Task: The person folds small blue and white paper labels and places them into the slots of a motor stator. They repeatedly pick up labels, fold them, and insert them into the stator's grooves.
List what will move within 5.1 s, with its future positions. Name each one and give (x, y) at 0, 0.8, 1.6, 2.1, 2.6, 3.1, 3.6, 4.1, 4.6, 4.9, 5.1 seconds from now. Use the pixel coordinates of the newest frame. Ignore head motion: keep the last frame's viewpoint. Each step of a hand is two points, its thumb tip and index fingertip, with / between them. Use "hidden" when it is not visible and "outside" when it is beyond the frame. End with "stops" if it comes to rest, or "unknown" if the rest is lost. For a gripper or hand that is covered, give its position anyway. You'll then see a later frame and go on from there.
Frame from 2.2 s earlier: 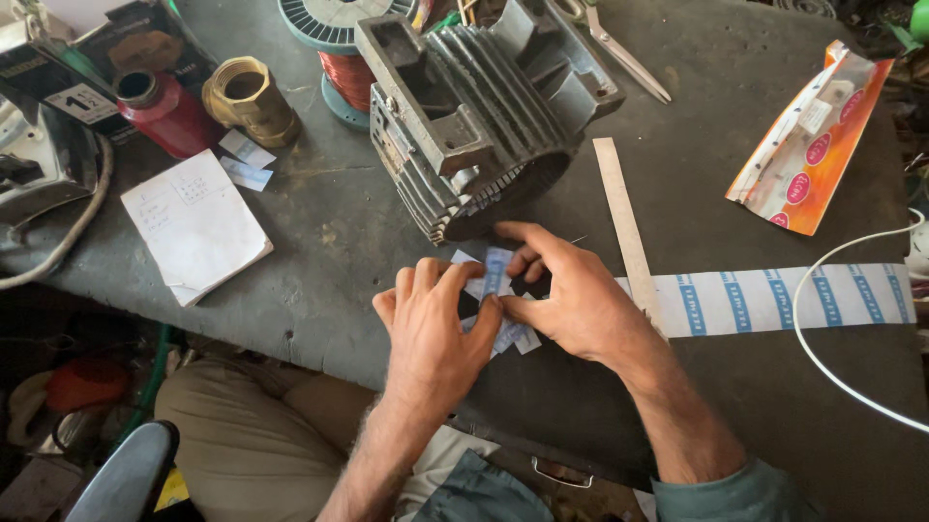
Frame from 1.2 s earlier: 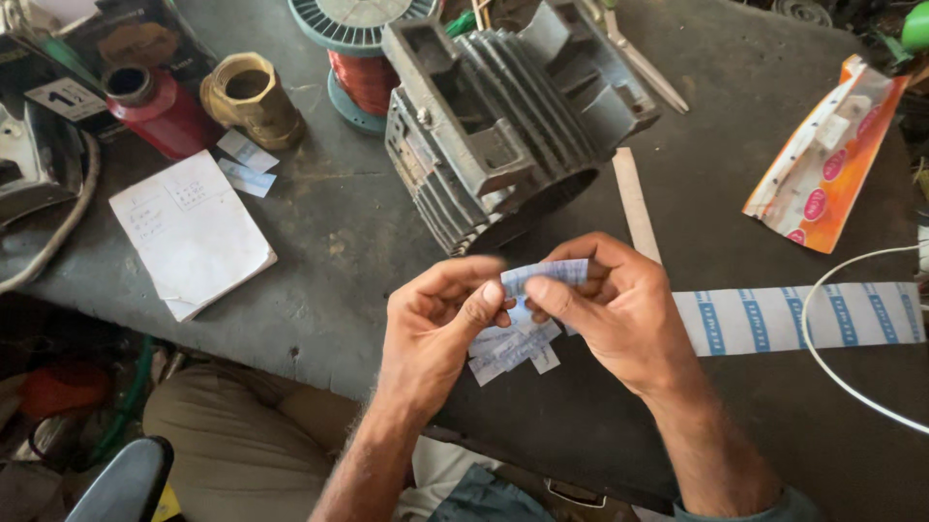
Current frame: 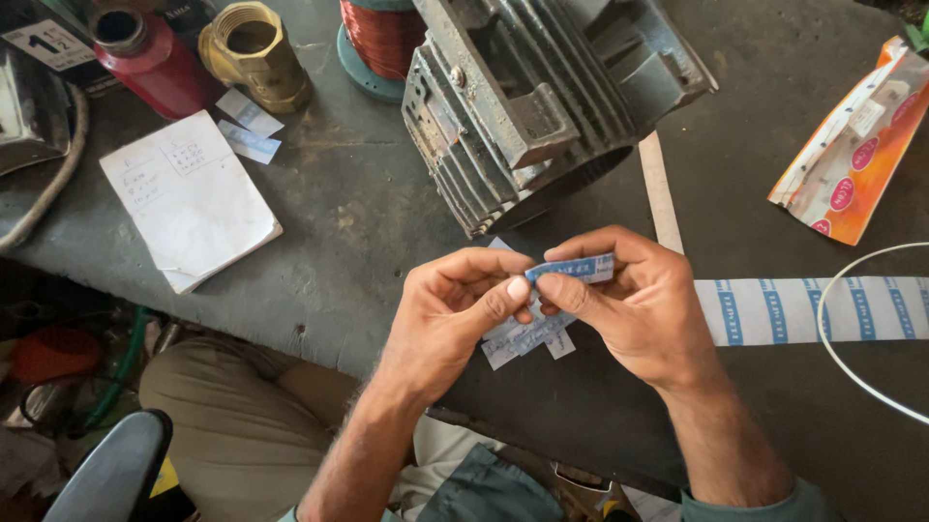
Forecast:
small blue and white paper label: (570, 270) (577, 292) (572, 290) (557, 272) (565, 265) (567, 266) (569, 275) (563, 272) (544, 272) (539, 273) (536, 274)
left hand: (518, 286)/(527, 264) (524, 291)/(537, 285) (523, 292)/(532, 285) (517, 278)/(518, 269) (524, 288)/(532, 271) (520, 281)/(525, 259) (520, 283)/(525, 273) (520, 285)/(524, 276) (516, 279)/(518, 264) stops
right hand: (553, 283)/(551, 259) (552, 298)/(553, 285) (547, 298)/(549, 287) (537, 282)/(539, 265) (553, 277)/(551, 259) (550, 281)/(547, 261) (546, 289)/(539, 272) (544, 285)/(542, 265) (537, 286)/(543, 263) (548, 284)/(554, 263) (550, 287)/(543, 267)

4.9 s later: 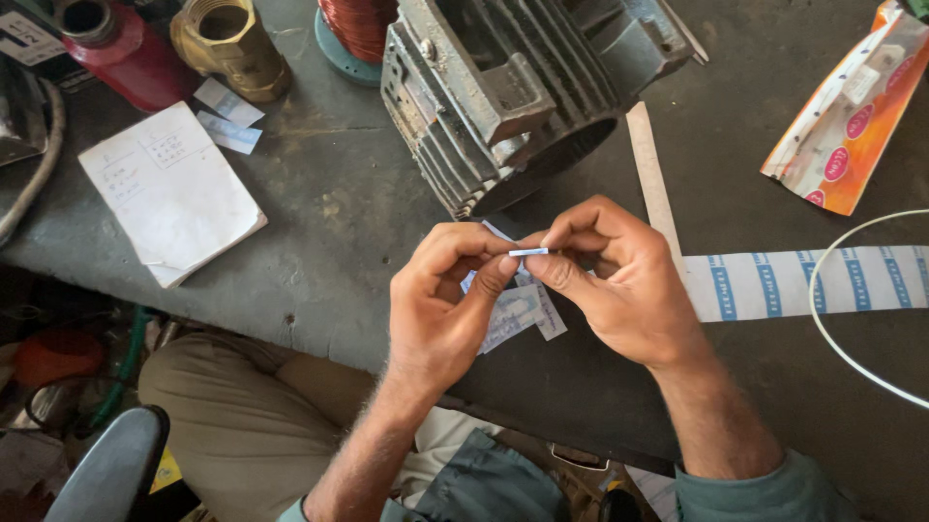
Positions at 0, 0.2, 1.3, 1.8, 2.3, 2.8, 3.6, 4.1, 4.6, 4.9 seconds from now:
small blue and white paper label: (530, 252) (526, 253) (569, 238) (562, 252) (559, 244) (545, 254) (526, 252) (521, 258) (519, 257) (515, 252)
left hand: (510, 263)/(507, 247) (508, 260)/(503, 245) (514, 264)/(527, 249) (509, 263)/(525, 251) (510, 263)/(524, 255) (514, 254)/(515, 252) (512, 268)/(512, 249) (511, 275)/(514, 261) (514, 273)/(515, 264) (509, 259)/(507, 259)
right hand: (539, 263)/(545, 241) (541, 266)/(534, 246) (551, 249)/(559, 236) (544, 260)/(551, 251) (542, 259)/(549, 247) (525, 268)/(533, 256) (543, 264)/(538, 251) (541, 267)/(540, 257) (539, 265)/(535, 263) (528, 263)/(528, 266)

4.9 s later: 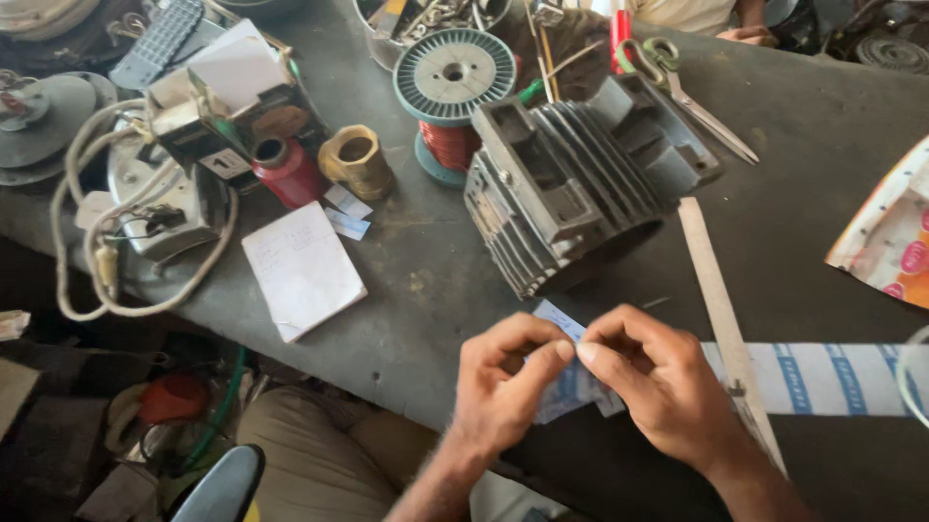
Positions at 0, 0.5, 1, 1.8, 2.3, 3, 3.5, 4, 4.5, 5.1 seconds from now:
small blue and white paper label: (575, 338) (646, 419) (641, 426) (640, 424) (635, 425) (669, 452) (675, 441) (679, 420) stops
small steel wrench: (749, 416) (764, 426) (765, 462) (708, 479) (709, 468) (776, 492) (795, 496) (785, 479) (761, 490) (762, 489)
left hand: (569, 344)/(568, 343) (648, 472)/(675, 440) (638, 486)/(666, 445) (646, 509)/(656, 459) (642, 510)/(652, 461) (636, 470)/(672, 417) (678, 447)/(668, 397) (669, 465)/(680, 445) (673, 511)/(692, 445) (666, 515)/(683, 448)
right hand: (586, 348)/(586, 350) (754, 440)/(769, 415) (742, 464)/(766, 421) (686, 477)/(686, 451) (686, 465)/(689, 440) (750, 472)/(756, 452) (770, 475)/(777, 459) (755, 459)/(768, 445) (718, 465)/(733, 449) (722, 466)/(737, 450)

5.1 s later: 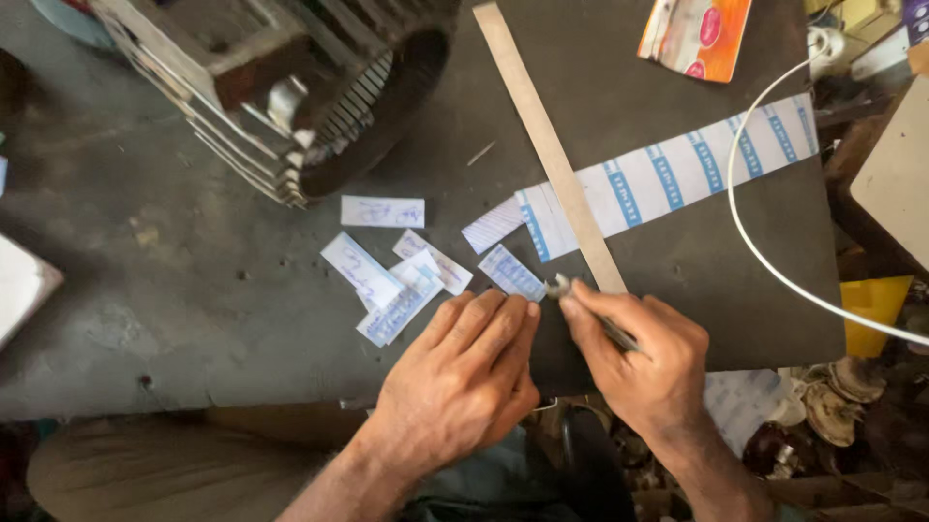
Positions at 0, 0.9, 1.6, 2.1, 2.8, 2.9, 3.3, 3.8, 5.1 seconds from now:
small blue and white paper label: (511, 274) (514, 261) (520, 289) (514, 299) (622, 461) (609, 457) (500, 359) (484, 341) hidden
small steel wrench: (601, 318) (635, 307) (606, 280) stops
left hand: (520, 377)/(524, 304) (517, 328)/(544, 271) (486, 295)/(485, 277) (480, 339)/(466, 265) (529, 497)/(537, 495) (572, 509)/(564, 514) (483, 390)/(476, 353) (469, 375)/(471, 341) (323, 241)/(312, 213)
right hand: (563, 305)/(574, 284) (601, 286)/(608, 267) (514, 320)/(522, 262) (527, 319)/(553, 295) (560, 423)/outside (553, 420)/(680, 516) (497, 361)/(521, 343) (492, 361)/(498, 323) (406, 125)/(407, 103)

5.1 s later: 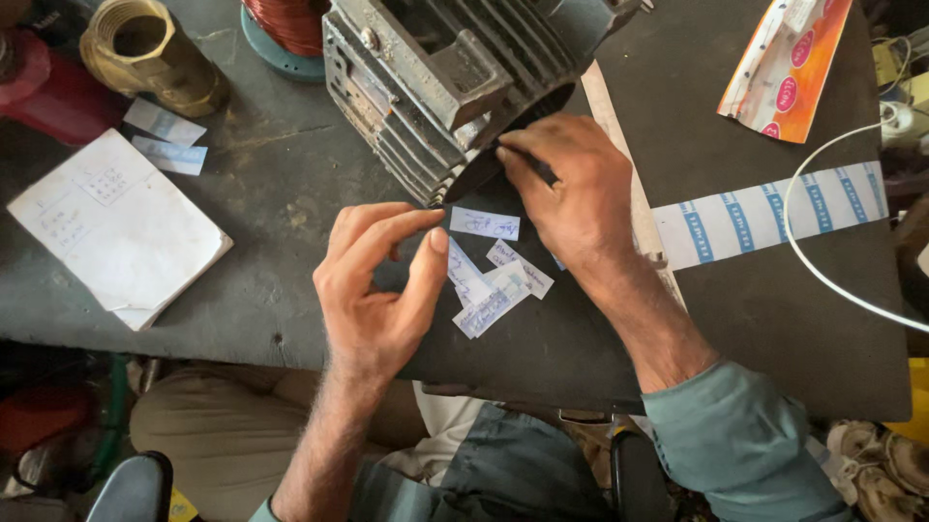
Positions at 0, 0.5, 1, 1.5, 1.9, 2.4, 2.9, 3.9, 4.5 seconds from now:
small blue and white paper label: hidden hidden (525, 169) (503, 172) (503, 165) (495, 151) (496, 153) (499, 157) (491, 153)
left hand: (440, 235)/(436, 214) (444, 242)/(437, 223) (444, 248)/(439, 230) (448, 250)/(441, 233) stops
right hand: (505, 155)/(508, 138) (497, 147)/(505, 132) (491, 146)/(500, 138) (484, 170)/(491, 140) (490, 174)/(503, 153) (489, 169)/(496, 157) (480, 168)/(488, 155) (487, 180)/(506, 143) (492, 172)/(502, 157)

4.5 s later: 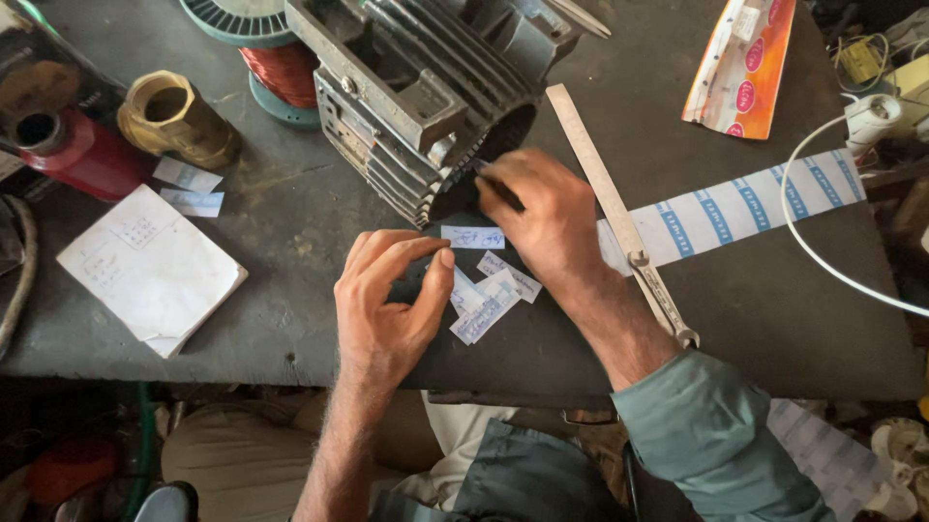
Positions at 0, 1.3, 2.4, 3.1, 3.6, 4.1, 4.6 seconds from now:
left hand: (447, 253)/(439, 242) (447, 253)/(441, 241) (447, 255)/(441, 244) (298, 70)/(338, 63) (374, 48)/(388, 83) (380, 49)/(389, 78) (371, 42)/(382, 66)
right hand: (481, 184)/(489, 170) (483, 169)/(488, 156) (484, 170)/(485, 154) (486, 167)/(491, 152) (497, 158)/(499, 142) stops

